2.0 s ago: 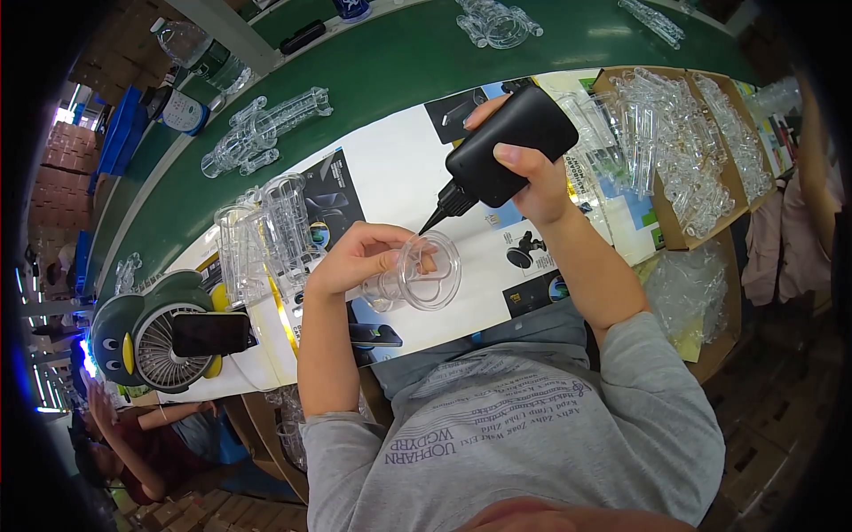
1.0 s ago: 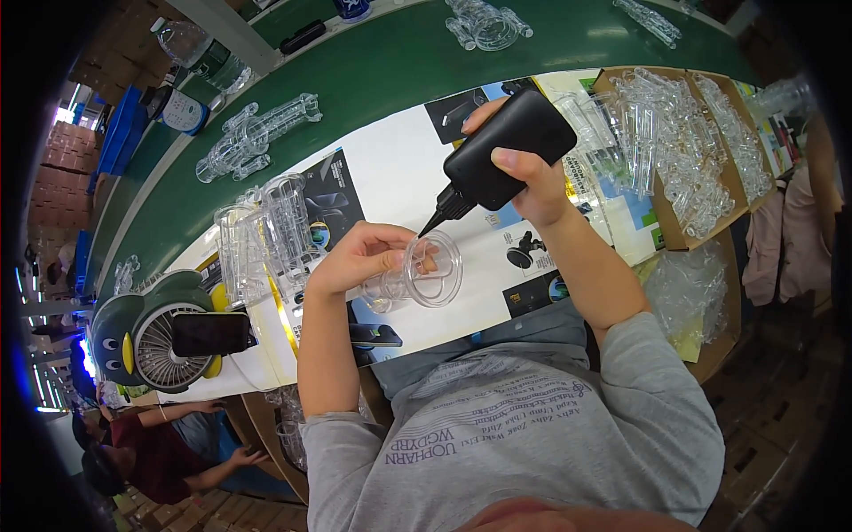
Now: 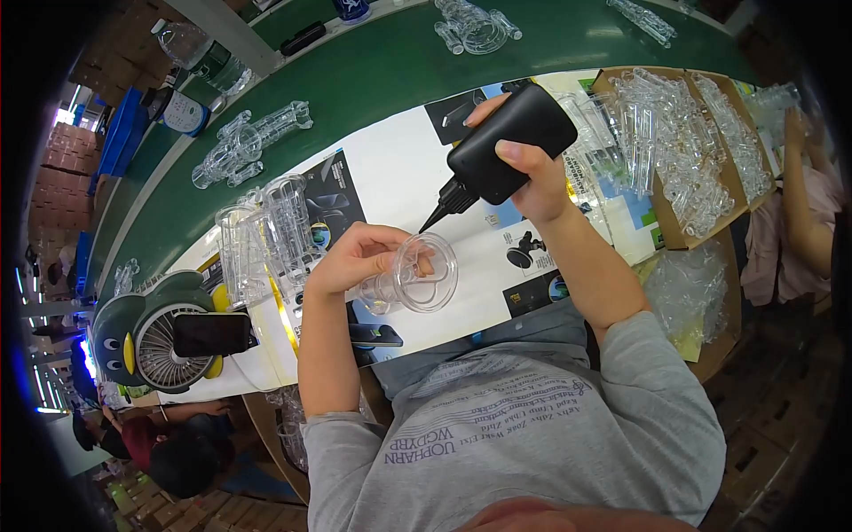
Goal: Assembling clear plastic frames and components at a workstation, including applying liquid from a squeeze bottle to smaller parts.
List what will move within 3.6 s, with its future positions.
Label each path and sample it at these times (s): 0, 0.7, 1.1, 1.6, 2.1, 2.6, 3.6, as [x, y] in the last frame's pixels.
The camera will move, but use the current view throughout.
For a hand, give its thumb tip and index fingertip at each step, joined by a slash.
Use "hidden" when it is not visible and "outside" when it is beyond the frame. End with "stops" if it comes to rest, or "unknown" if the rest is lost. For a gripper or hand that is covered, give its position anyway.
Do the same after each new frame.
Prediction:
black squeeze bottle: [511, 145] [467, 98] [422, 144] [381, 161] stops
clear plastic leg section with round flange: [406, 281] [362, 212] [359, 205] [367, 188] [475, 73] [471, 11] [394, 250]
clear plastic figure torso with arms: [474, 27] [474, 27] [474, 27] [474, 27] [474, 27] [416, 30] [271, 202]
left hand: [397, 269]/[423, 250] [337, 191]/[362, 170] [328, 189]/[353, 164] [331, 194]/[324, 161] [341, 183]/[339, 154] [344, 185]/[355, 168] [289, 184]/[337, 153]
right hand: [506, 150]/[480, 119] [473, 108]/[475, 77] [455, 161]/[418, 127] [402, 219]/[384, 169] [446, 89]/[440, 87] [442, 10]/[439, 16] [420, 222]/[405, 211]

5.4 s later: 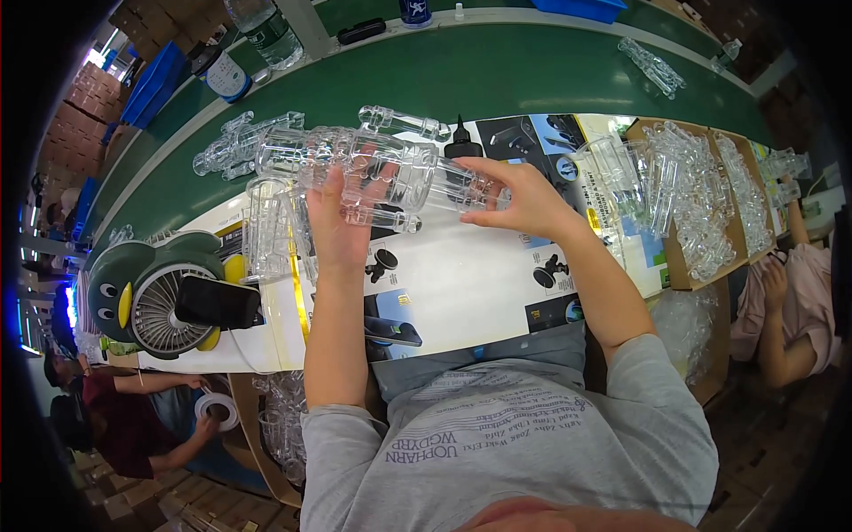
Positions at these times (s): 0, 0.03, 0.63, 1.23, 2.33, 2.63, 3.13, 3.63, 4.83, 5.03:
right hand: [470, 222]/[461, 165] [470, 222]/[460, 165] [467, 225]/[459, 165] [471, 225]/[458, 167] [471, 225]/[460, 173] [466, 226]/[458, 171] [470, 227]/[462, 171] [462, 231]/[457, 176] [456, 238]/[450, 181] [460, 236]/[450, 179]

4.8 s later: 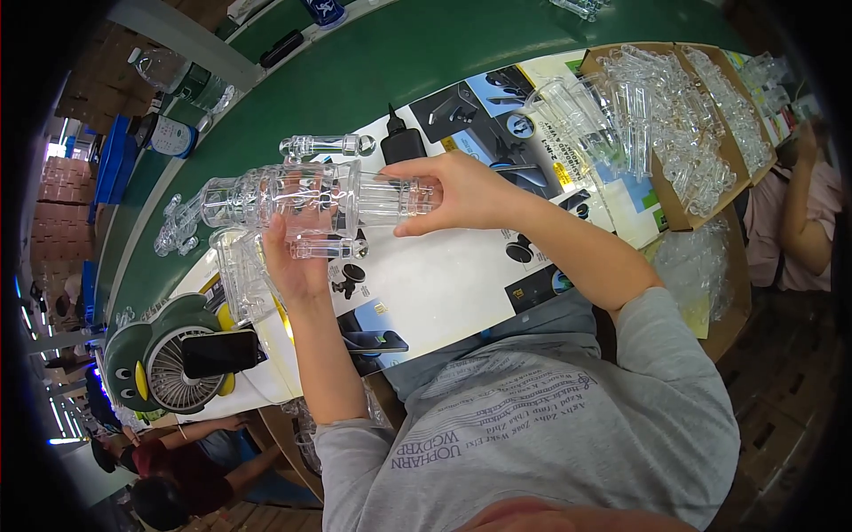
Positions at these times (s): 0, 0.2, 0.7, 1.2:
clear plastic leg section with round flange: [394, 197] [396, 196] [399, 189] [389, 100]
clear plastic figure torso with arms: [293, 198] [290, 197] [291, 196] [292, 122]
left hand: [270, 214]/[279, 180] [275, 218]/[269, 181] [272, 216]/[286, 176] [297, 196]/[299, 161]
right hand: [408, 237]/[392, 177] [411, 235]/[390, 176] [413, 227]/[394, 169] [407, 125]/[396, 76]

